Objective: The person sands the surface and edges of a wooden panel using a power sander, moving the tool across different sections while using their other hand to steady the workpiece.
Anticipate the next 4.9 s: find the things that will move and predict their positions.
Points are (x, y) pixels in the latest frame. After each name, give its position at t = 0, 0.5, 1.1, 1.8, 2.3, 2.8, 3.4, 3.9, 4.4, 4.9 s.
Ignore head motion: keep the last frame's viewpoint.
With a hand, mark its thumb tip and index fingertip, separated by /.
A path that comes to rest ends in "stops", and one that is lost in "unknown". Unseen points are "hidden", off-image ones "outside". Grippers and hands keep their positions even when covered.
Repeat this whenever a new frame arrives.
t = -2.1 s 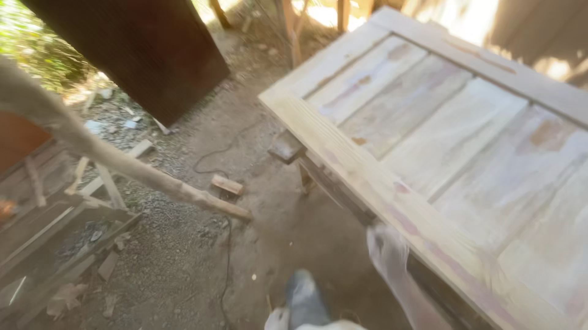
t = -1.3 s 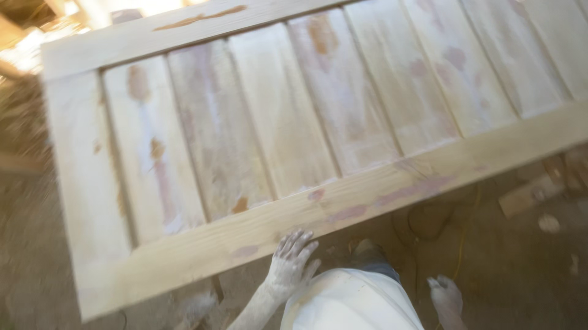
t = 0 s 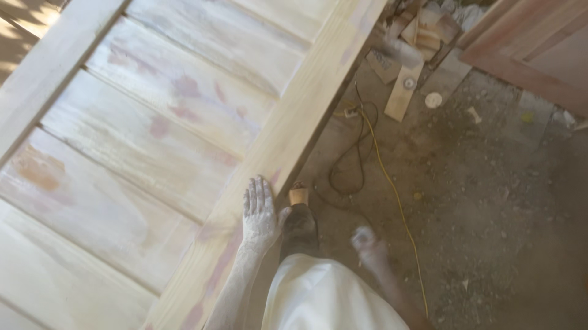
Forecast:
left hand: (288, 209)/(263, 181) (346, 100)/(333, 70) (375, 30)/(353, 3) (330, 20)/(300, 26) (318, 22)/(292, 34) (357, 1)/(344, 20) outside outside outside outside
right hand: (354, 239)/(358, 233) (428, 169)/(428, 167) outside (462, 10)/(462, 7) outside outside outside outside outside outside

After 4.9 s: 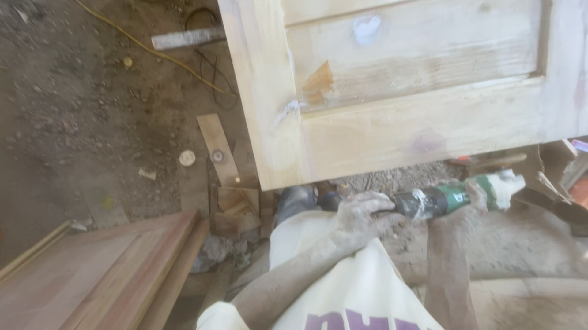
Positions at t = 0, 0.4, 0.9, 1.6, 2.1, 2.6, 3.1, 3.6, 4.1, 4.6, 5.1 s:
green and white power sander with orange disc: (457, 196) (414, 169) (336, 159) (509, 130) (536, 122) (366, 144) (356, 147) (429, 130) (511, 120) (560, 128) (385, 150)
left hand: (401, 223)/(394, 209) (375, 201)/(367, 187) (346, 170)/(346, 162) (529, 140)/(496, 142) (560, 133)/(505, 144) (379, 156)/(371, 149) (366, 159)/(364, 155) (442, 142)/(426, 143) (530, 133)/(495, 137) outside/(526, 150) (394, 162)/(387, 158)
right hand: (477, 191)/(479, 185) (392, 176)/(418, 160) (334, 183)/(358, 150) (483, 148)/(525, 133) (502, 135)/(549, 130) (357, 159)/(383, 140) (353, 164)/(375, 140) (411, 149)/(444, 132) (487, 135)/(527, 128) (535, 138)/(577, 137) (376, 173)/(401, 148)

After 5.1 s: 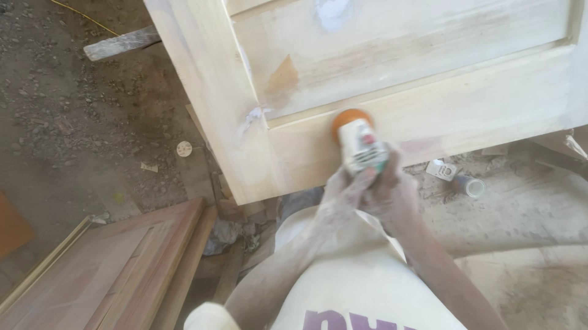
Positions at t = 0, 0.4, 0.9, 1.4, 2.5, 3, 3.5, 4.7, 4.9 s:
green and white power sander with orange disc: (364, 154) (320, 174) (312, 179) (329, 162) (309, 163) (352, 184) (331, 191) (587, 143) (520, 159)
left hand: (373, 170)/(371, 157) (334, 193)/(334, 180) (324, 205)/(324, 191) (336, 181)/(337, 164) (318, 183)/(322, 169) (357, 208)/(357, 191) (338, 214)/(335, 200) outside/(534, 148) (533, 182)/(484, 164)
right hand: (357, 176)/(384, 148) (327, 195)/(342, 163) (317, 198)/(333, 173) (319, 181)/(347, 157) (305, 186)/(329, 159) (346, 199)/(367, 181) (335, 202)/(352, 184) (559, 148)/outside (499, 163)/(535, 161)

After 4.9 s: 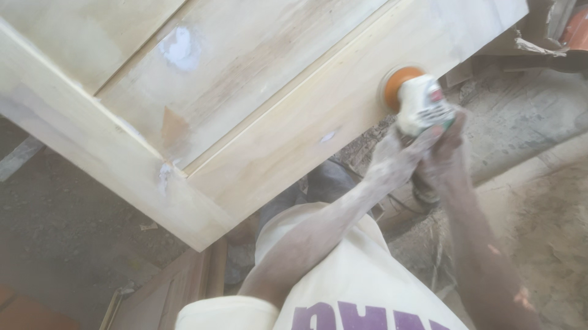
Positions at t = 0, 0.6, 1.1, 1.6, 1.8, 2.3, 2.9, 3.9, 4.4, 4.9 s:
green and white power sander with orange disc: (424, 112) (344, 170) (459, 88) (432, 99) (351, 150) (225, 234) (361, 149) (324, 143) (238, 193) (246, 193)
left hand: (438, 134)/(403, 125) (358, 190)/(350, 168) (480, 103)/(441, 97) (448, 116)/(411, 104) (362, 171)/(358, 155) (238, 247)/(249, 227) (376, 166)/(366, 151) (245, 188)/(209, 170) (185, 221)/(153, 214) (190, 215)/(154, 210)
right hand: (408, 123)/(438, 109) (348, 186)/(371, 158) (446, 100)/(483, 87) (409, 112)/(444, 99) (346, 171)/(372, 148) (243, 255)/(242, 215) (358, 167)/(384, 140) (323, 166)/(343, 134) (252, 213)/(252, 176) (254, 212)/(260, 180)

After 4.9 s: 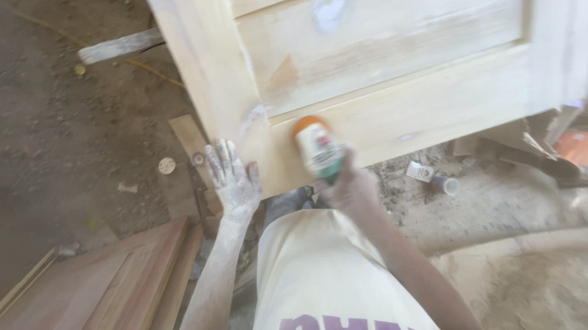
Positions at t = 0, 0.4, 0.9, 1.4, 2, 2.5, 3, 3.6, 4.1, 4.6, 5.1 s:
green and white power sander with orange disc: (322, 158) (369, 139) (507, 92) (516, 100) (558, 70) (432, 56) (318, 94) (440, 64) (510, 37) (385, 85) (315, 106)
left hand: (254, 163)/(228, 143) (310, 157)/(284, 126) (424, 130)/(413, 85) (436, 131)/(438, 92) (427, 143)/(421, 119) (439, 77)/(425, 88) (338, 113)/(338, 113) (466, 69)/(449, 83) (538, 39)/(494, 65) (407, 92)/(392, 102) (330, 113)/(330, 114)
right hand: (321, 179)/(343, 149) (363, 160)/(389, 129) (485, 108)/(528, 92) (498, 122)/(540, 104) (523, 89)/(566, 72) (417, 78)/(460, 36) (330, 106)/(343, 63) (436, 87)/(467, 43) (484, 58)/(530, 17) (376, 115)/(407, 62) (317, 127)/(334, 80)

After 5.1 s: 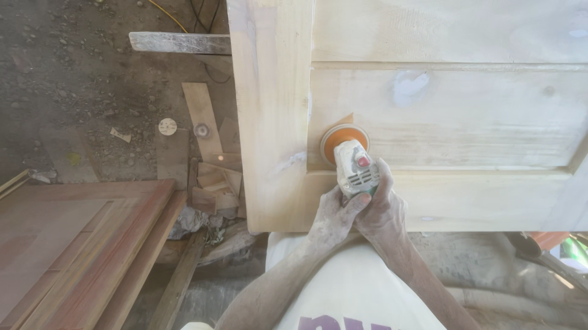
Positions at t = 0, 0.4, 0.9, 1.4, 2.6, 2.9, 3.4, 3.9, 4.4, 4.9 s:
green and white power sander with orange disc: (355, 174) (343, 176) (348, 176) (346, 176) (345, 115) (345, 101) (343, 117) (337, 167) (375, 178) (342, 161)
left hand: (370, 195)/(364, 182) (355, 198)/(350, 183) (361, 199)/(354, 185) (358, 201)/(353, 186) (351, 135)/(342, 128) (351, 119)/(343, 118) (349, 137)/(338, 134) (344, 188)/(336, 175) (384, 201)/(370, 189) (357, 183)/(358, 173)
right hand: (349, 193)/(383, 160) (337, 195)/(369, 163) (344, 193)/(373, 164) (338, 198)/(372, 166) (332, 135)/(373, 103) (330, 122)/(374, 89) (328, 139)/(372, 108) (329, 186)/(364, 159) (356, 200)/(398, 174) (350, 178)/(375, 152)

